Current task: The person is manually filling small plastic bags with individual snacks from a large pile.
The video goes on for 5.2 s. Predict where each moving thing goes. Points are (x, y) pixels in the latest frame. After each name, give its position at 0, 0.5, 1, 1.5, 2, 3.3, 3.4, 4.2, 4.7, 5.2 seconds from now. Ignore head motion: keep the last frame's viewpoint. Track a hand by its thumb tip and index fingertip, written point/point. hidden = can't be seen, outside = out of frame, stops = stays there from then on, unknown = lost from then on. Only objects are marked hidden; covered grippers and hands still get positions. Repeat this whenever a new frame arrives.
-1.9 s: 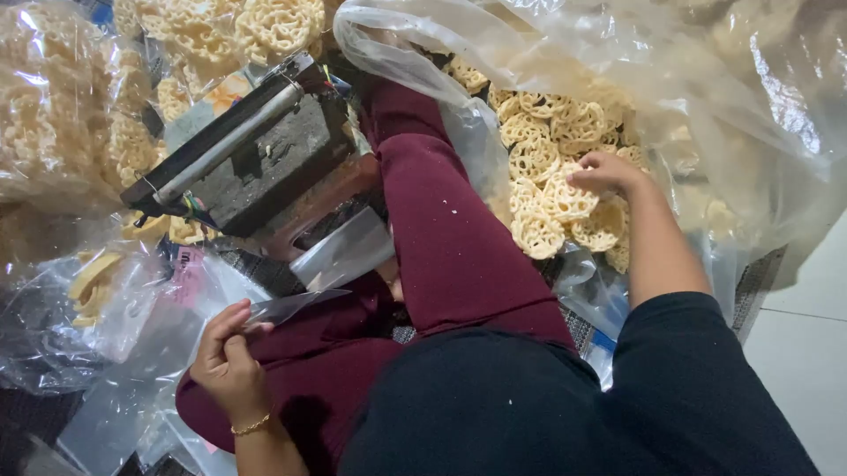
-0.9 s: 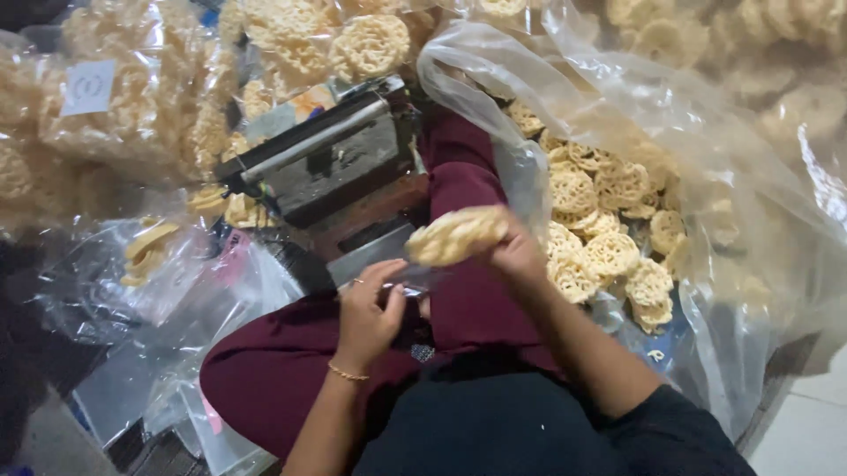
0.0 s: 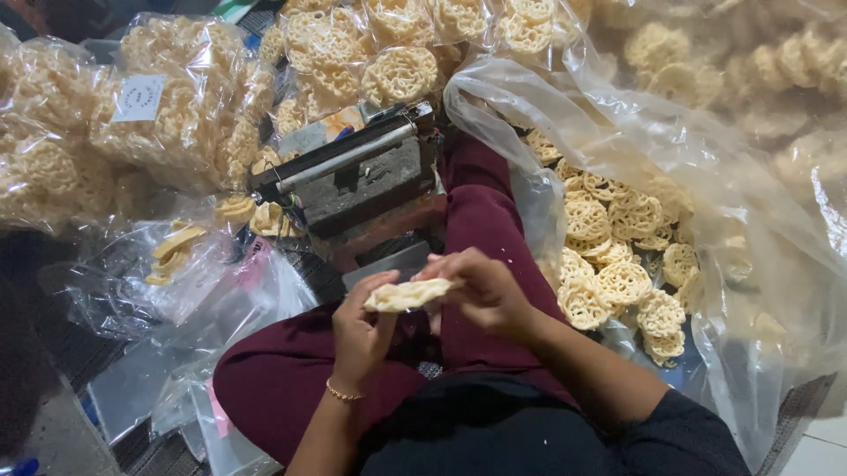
small clear plastic bag: (410, 315) (398, 310) (413, 330) (408, 292) (427, 301) (465, 302) (474, 300) (465, 309) stops
round lattice cracker: (408, 295) (397, 293) (416, 327) (408, 285) (425, 317) (453, 311) (462, 310) (455, 322) (450, 318) (450, 318)
round lattice cracker: hidden hidden hidden hidden hidden (583, 224) (555, 223) (605, 266) (644, 262) hidden
left hand: (396, 298)/(397, 279) (399, 322)/(372, 269) (398, 313)/(414, 298) (442, 337)/(419, 267) (415, 323)/(411, 301) (446, 322)/(453, 268) (453, 325)/(465, 274) (448, 331)/(456, 289) (443, 329)/(448, 287) (444, 327)/(448, 287)
right hand: (444, 295)/(443, 282) (425, 293)/(410, 278) (423, 313)/(410, 293) (431, 272)/(433, 265) (659, 242)/(665, 238) (596, 227)/(604, 191) (568, 233)/(582, 190) (613, 271)/(626, 256) (605, 285)/(613, 276) (586, 271)/(596, 267)

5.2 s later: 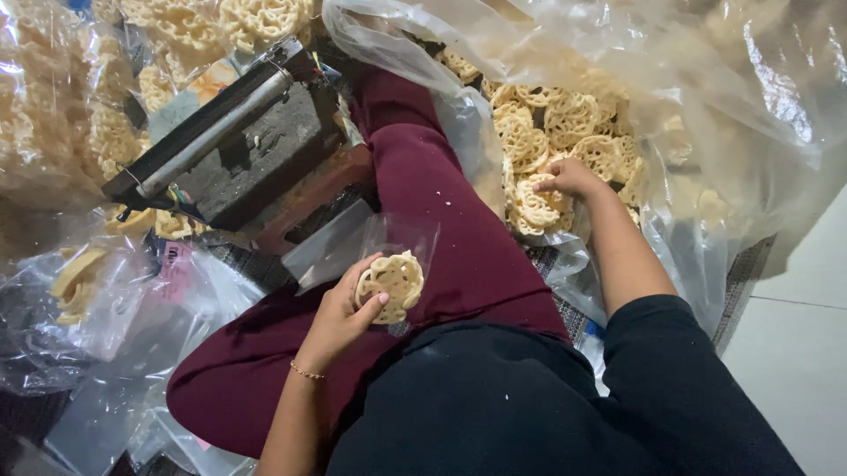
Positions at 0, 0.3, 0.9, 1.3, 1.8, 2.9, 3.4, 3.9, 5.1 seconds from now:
small clear plastic bag: (397, 271) (399, 271) (377, 250) (358, 255) (400, 256) (411, 308) (392, 325) (390, 342) (407, 312)
round lattice cracker: (390, 287) (392, 285) (378, 263) (365, 264) (390, 275) (410, 325) (390, 352) (389, 372) (398, 355)
round lattice cracker: hidden hidden hidden (557, 181) (519, 128) (419, 250) (392, 284) (391, 320) (401, 321)
left hand: (386, 298)/(381, 254) (387, 299)/(382, 254) (366, 277)/(362, 240) (356, 277)/(342, 238) (395, 296)/(385, 233) (398, 276)/(404, 248) (372, 280)/(374, 244) (363, 290)/(371, 254) (373, 345)/(413, 277)
right hand: (533, 190)/(542, 182) (531, 189)/(538, 172) (568, 175)/(569, 178) (508, 178)/(520, 155) (532, 143)/(547, 133) (431, 225)/(418, 225) (420, 274)/(412, 261) (399, 299)/(403, 301) (510, 176)/(504, 176)

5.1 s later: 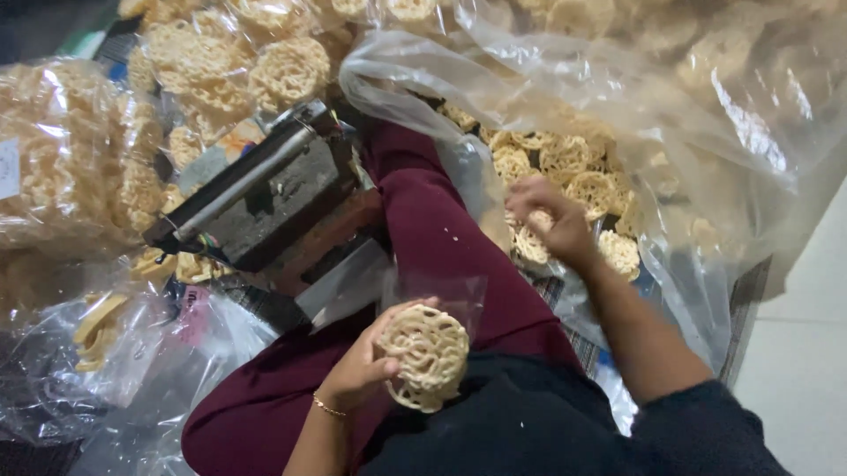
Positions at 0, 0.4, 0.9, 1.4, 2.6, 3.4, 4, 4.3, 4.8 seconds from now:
small clear plastic bag: (429, 337) (400, 316) (385, 301) (416, 289) (360, 320) (311, 323) (330, 318) (323, 308) (312, 267)
round lattice cracker: (422, 378) (414, 351) (401, 340) (412, 324) (365, 343) (332, 340) (338, 335) (332, 318) (315, 266)
round lattice cracker: (423, 345) (397, 325) (386, 310) (416, 305) (364, 330) (317, 335) (330, 326) (325, 313) (312, 264)
round lattice cracker: hidden (564, 211) (561, 153) (405, 258) (355, 302) (300, 308) (322, 305) (317, 301) (308, 259)
left hand: (401, 367)/(432, 305) (395, 335)/(399, 301) (387, 331)/(358, 267) (418, 326)/(397, 266) (335, 306)/(345, 269) (237, 310)/(266, 295) (265, 307)/(263, 313) (271, 315)/(271, 295) (277, 280)/(273, 279)
right hand: (515, 210)/(510, 211) (539, 237)/(544, 223) (578, 151)/(588, 135) (441, 247)/(407, 241) (395, 267)/(380, 247) (415, 228)/(418, 235) (366, 252)/(378, 258) (376, 262)/(367, 263) (349, 242)/(342, 243)

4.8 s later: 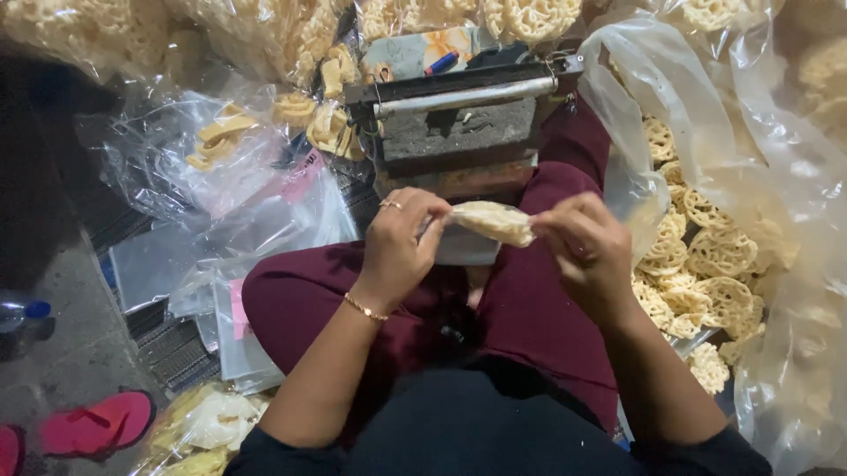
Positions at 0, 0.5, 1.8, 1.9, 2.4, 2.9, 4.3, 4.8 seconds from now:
small clear plastic bag: (490, 225) (470, 177) (500, 272) (517, 289) (530, 330) (528, 440) hidden hidden
round lattice cracker: (492, 226) (478, 203) (501, 283) (518, 301) (547, 346) (560, 446) hidden hidden
round lattice cracker: (491, 222) (474, 181) (500, 272) (517, 290) (528, 331) (530, 442) hidden hidden
round lattice cracker: (491, 216) (468, 152) (499, 254) (519, 270) (494, 321) (490, 448) hidden hidden
small clear plastic bag: hidden hidden hidden hidden hidden hidden (473, 247) (528, 276)
left hand: (449, 216)/(449, 213) (423, 124)/(423, 129) (456, 240)/(458, 240) (459, 259)/(462, 263) (524, 340)/(516, 301) (542, 470)/(538, 425) (449, 272)/(467, 254) (511, 343)/(528, 315)
right hand: (537, 224)/(533, 221) (511, 109)/(510, 115) (528, 240)/(514, 233) (569, 253)/(558, 254) (515, 370)/(514, 297) (483, 424)/(498, 369) (704, 272)/(727, 269) (721, 258)/(744, 249)

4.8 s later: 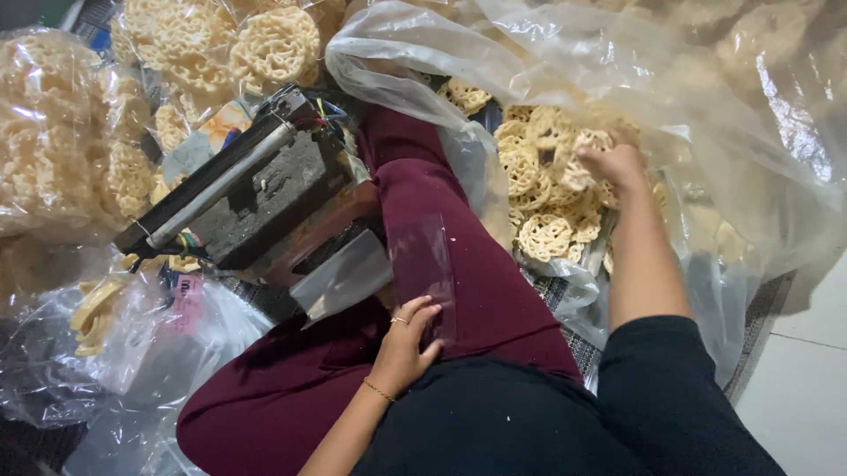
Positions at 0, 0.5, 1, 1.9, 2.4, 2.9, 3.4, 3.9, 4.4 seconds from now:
small clear plastic bag: (422, 275) (411, 267) (350, 281) (346, 334) (345, 345) (367, 340) (375, 314) (373, 284) (368, 318)
round lattice cracker: (582, 157) (564, 174) (573, 182) (351, 243) (332, 325) (364, 321) (375, 298) (374, 294) (362, 318)
left hand: (441, 342)/(439, 309) (410, 321)/(415, 302) (346, 307)/(342, 288) (319, 330)/(335, 334) (339, 337)/(332, 305) (370, 334)/(367, 293) (356, 308)/(331, 276) (373, 315)/(375, 292) (346, 336)/(345, 295)
right hand: (575, 157)/(593, 137) (538, 166)/(574, 171) (555, 166)/(572, 158) (388, 228)/(373, 204) (349, 329)/(355, 327) (382, 340)/(368, 326) (386, 295)/(388, 294) (490, 149)/(490, 147) (514, 175)/(512, 152)

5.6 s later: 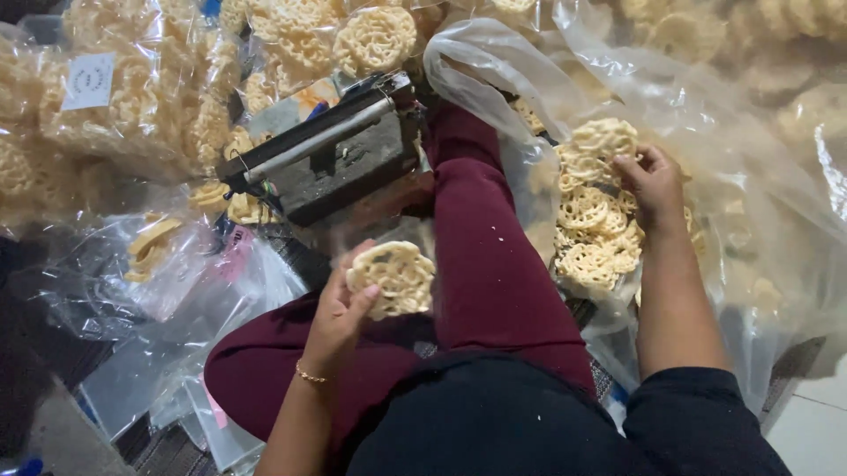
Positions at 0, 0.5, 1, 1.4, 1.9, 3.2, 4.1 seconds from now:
small clear plastic bag: (388, 268) (427, 284) (425, 310) (414, 312) (424, 308) (447, 292) (432, 273)
round lattice cracker: (390, 279) (421, 282) (422, 316) (417, 319) (422, 330) (448, 331) (440, 310)
round lattice cracker: (598, 149) (474, 231) (428, 287) (406, 287) (426, 291) (450, 292) (437, 273)
round lattice cracker: hidden hidden hidden hidden hidden (605, 228) (581, 233)
left hand: (373, 287)/(365, 242) (423, 300)/(425, 243) (423, 301)/(421, 268) (418, 301)/(415, 260) (424, 266)/(403, 216) (444, 307)/(436, 269) (432, 287)/(425, 254)
right hand: (617, 157)/(626, 151) (509, 228)/(485, 206) (451, 267)/(435, 256) (418, 287)/(419, 289) (431, 250)/(436, 256) (607, 212)/(606, 205) (575, 249)/(587, 235)

